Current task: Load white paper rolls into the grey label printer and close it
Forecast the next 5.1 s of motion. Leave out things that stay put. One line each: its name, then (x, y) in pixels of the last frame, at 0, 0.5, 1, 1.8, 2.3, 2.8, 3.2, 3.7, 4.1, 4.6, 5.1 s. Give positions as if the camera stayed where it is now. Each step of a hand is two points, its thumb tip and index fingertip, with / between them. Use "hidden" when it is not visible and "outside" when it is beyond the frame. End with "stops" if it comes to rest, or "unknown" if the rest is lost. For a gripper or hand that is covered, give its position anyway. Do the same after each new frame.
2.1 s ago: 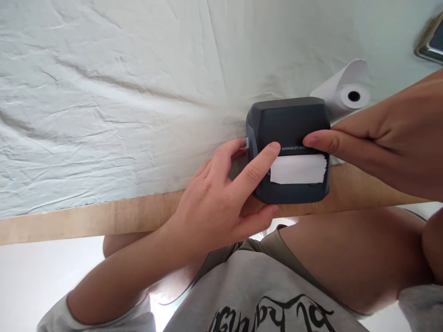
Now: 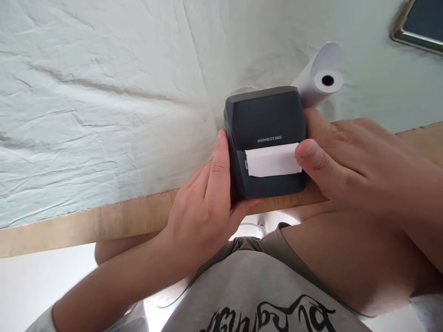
grey label printer: (267, 142) (267, 143) (269, 144) (269, 146) (265, 151) stops
thin white paper roll with wide black core: (273, 160) (273, 160) (273, 160) (268, 133) (331, 101) outside (376, 71) (426, 51) stops
white paper roll with narrow black core: (319, 84) (319, 84) (319, 84) (319, 84) (319, 84) (319, 84) (319, 84) (317, 88) (327, 116) (324, 121) (325, 127)
left hand: (273, 200)/(241, 116) (269, 196)/(232, 132) (263, 199)/(227, 125) (265, 202)/(242, 132) (253, 213)/(235, 135) (257, 214)/(243, 132) (258, 215)/(243, 131) (260, 216)/(243, 131) (261, 217)/(240, 134) (258, 223)/(238, 134) (260, 221)/(238, 134)
right hand: (299, 141)/(288, 136) (282, 161)/(294, 148) (274, 142)/(323, 135) (269, 125)/(267, 113) unknown

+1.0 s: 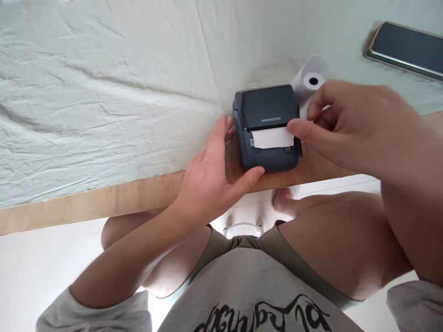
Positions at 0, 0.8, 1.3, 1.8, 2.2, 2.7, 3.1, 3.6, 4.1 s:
thin white paper roll with wide black core: (272, 138) (267, 122) (316, 95) (386, 56) (347, 76) (372, 60) stops
white paper roll with narrow black core: (309, 83) (309, 83) (309, 83) (309, 83) (309, 83) (304, 89) (313, 111) (311, 114) (312, 118)
left hand: (263, 170)/(234, 113) (264, 177)/(246, 118) (255, 174)/(241, 119) (258, 173)/(247, 117) (259, 174)/(247, 116) (260, 175)/(248, 116) (262, 176)/(245, 119) (259, 180)/(243, 119) (261, 179)/(243, 119)
right hand: (272, 128)/(311, 125) (267, 117)/(266, 109) unknown

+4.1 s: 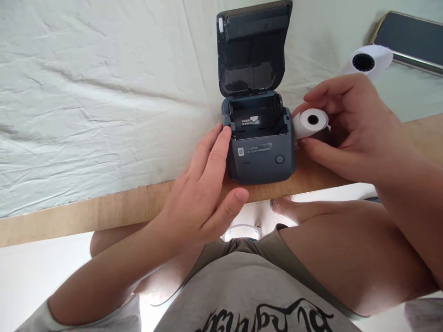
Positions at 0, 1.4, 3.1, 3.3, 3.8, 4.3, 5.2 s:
white paper roll with narrow black core: (308, 123) (286, 92) (262, 150) (265, 147) stops
left hand: (248, 199)/(231, 127) (250, 195)/(236, 125) (258, 210)/(263, 169) (262, 217)/(262, 164) (254, 194)/(249, 135) (249, 190)/(253, 129) (257, 195)/(236, 126)
right hand: (297, 140)/(297, 105) (290, 101)/(278, 86) (283, 88)/(272, 53) (260, 108)/(250, 95) (261, 116)/(248, 98) (260, 120)/(257, 95) (262, 114)/(260, 95)

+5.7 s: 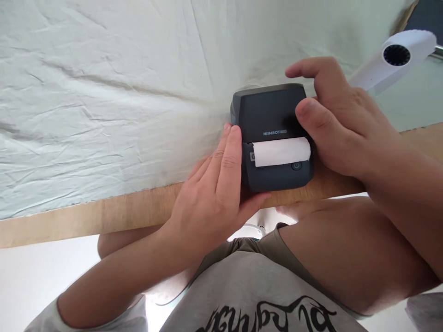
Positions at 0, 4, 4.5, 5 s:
grey label printer: (271, 137) (267, 147) stops
left hand: (285, 211)/(259, 116) (273, 210)/(255, 133) (268, 214)/(256, 134) (269, 213)/(255, 134)

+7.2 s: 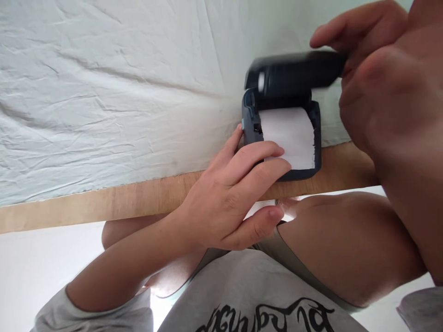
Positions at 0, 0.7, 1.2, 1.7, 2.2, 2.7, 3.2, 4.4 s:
thin white paper roll with wide black core: (286, 134) (291, 146) (291, 146) (291, 146) (291, 146) (291, 146) (291, 146) (387, 50)
left hand: (292, 218)/(302, 176) (288, 200)/(295, 145) (288, 195)/(259, 116) (288, 191)/(250, 118) (275, 182)/(249, 120) (271, 179)/(243, 119) (279, 180)/(245, 120) (280, 183)/(244, 120)
right hand: (347, 56)/outside (282, 104)/(272, 84) (290, 100)/(276, 82) (313, 85)/(285, 87) (321, 91)/(284, 72) (317, 126)/(289, 61) (309, 48)/(297, 76) (350, 63)/(342, 21)

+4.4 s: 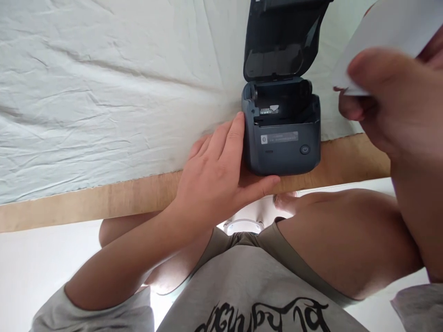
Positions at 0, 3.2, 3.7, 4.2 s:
thin white paper roll with wide black core: (388, 39) (339, 70) (339, 70) hidden

